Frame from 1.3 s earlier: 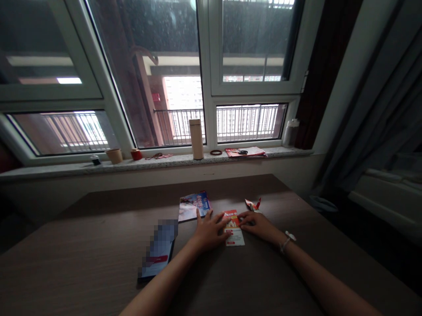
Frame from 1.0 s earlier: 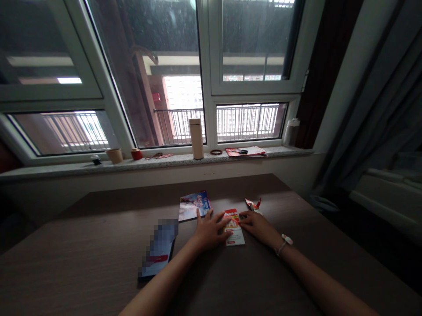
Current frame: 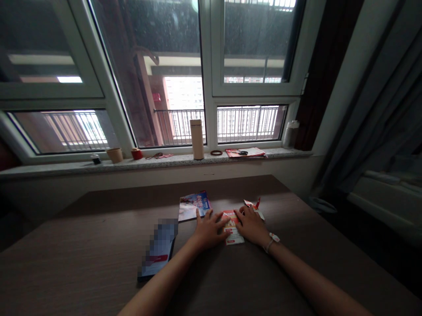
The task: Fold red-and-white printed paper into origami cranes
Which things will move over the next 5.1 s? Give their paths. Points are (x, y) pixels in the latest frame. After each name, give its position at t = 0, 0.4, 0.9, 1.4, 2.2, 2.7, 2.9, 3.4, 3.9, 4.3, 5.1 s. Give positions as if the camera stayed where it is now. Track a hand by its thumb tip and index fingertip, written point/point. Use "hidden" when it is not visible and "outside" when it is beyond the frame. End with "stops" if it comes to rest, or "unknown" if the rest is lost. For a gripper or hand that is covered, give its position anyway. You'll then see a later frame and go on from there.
right hand: (237, 222)/(234, 212) (237, 221)/(234, 213) (235, 222)/(234, 220) (237, 234)/(233, 219) (242, 251)/(235, 217) (239, 230)/(236, 228) (239, 226)/(235, 225) (237, 220)/(232, 216) (236, 219)/(232, 212) (237, 219)/(234, 210) (236, 230)/(233, 217)

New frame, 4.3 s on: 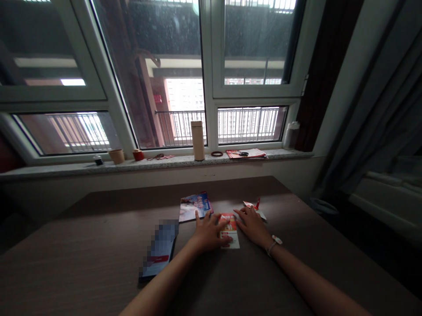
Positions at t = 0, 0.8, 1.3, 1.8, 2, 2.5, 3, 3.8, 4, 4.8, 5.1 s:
right hand: (237, 220)/(234, 211) (236, 231)/(233, 218) (240, 248)/(234, 218) (240, 248)/(234, 219) (237, 232)/(235, 222) (238, 224)/(235, 224) (236, 222)/(233, 216) (236, 220)/(233, 215) (235, 223)/(233, 216) (239, 249)/(234, 217) (240, 253)/(234, 218)

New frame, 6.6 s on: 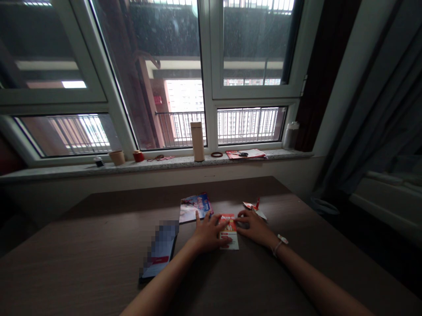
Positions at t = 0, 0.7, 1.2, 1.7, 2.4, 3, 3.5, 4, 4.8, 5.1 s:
red-and-white printed paper sheet: (228, 232) (228, 231) (228, 232) (228, 231) (228, 230) (228, 225) (229, 223) stops
right hand: (237, 228)/(234, 221) (236, 225)/(234, 214) (235, 224)/(233, 217) (237, 238)/(234, 218) (240, 252)/(234, 219) (239, 236)/(232, 224) (232, 236)/(233, 227) (233, 232)/(232, 224) (240, 227)/(230, 212) (238, 224)/(239, 225)

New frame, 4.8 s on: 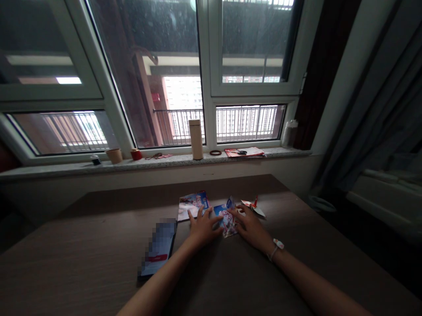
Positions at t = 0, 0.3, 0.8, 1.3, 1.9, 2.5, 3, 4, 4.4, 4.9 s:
left hand: (223, 229)/(223, 218) (219, 229)/(219, 220) (221, 231)/(228, 220) (228, 243)/(227, 224) (224, 228)/(226, 225) (222, 226)/(226, 213) (222, 225)/(225, 223) (223, 224)/(225, 220) (223, 223)/(225, 221) (224, 223)/(226, 217)
right hand: (238, 224)/(228, 210) (237, 222)/(237, 223) (237, 230)/(230, 223) (236, 243)/(231, 223) (238, 230)/(235, 227) (240, 219)/(234, 213) (236, 226)/(232, 224) (235, 225)/(230, 218) stops

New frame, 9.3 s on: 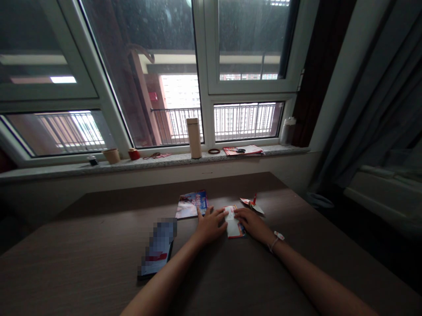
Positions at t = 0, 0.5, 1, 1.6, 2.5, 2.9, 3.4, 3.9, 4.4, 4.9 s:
right hand: (239, 217)/(233, 219) (244, 226)/(233, 218) (249, 236)/(233, 216) (247, 236)/(234, 216) (239, 221)/(234, 221) (238, 219)/(233, 216) (236, 221)/(233, 209) (237, 219)/(233, 207) stops

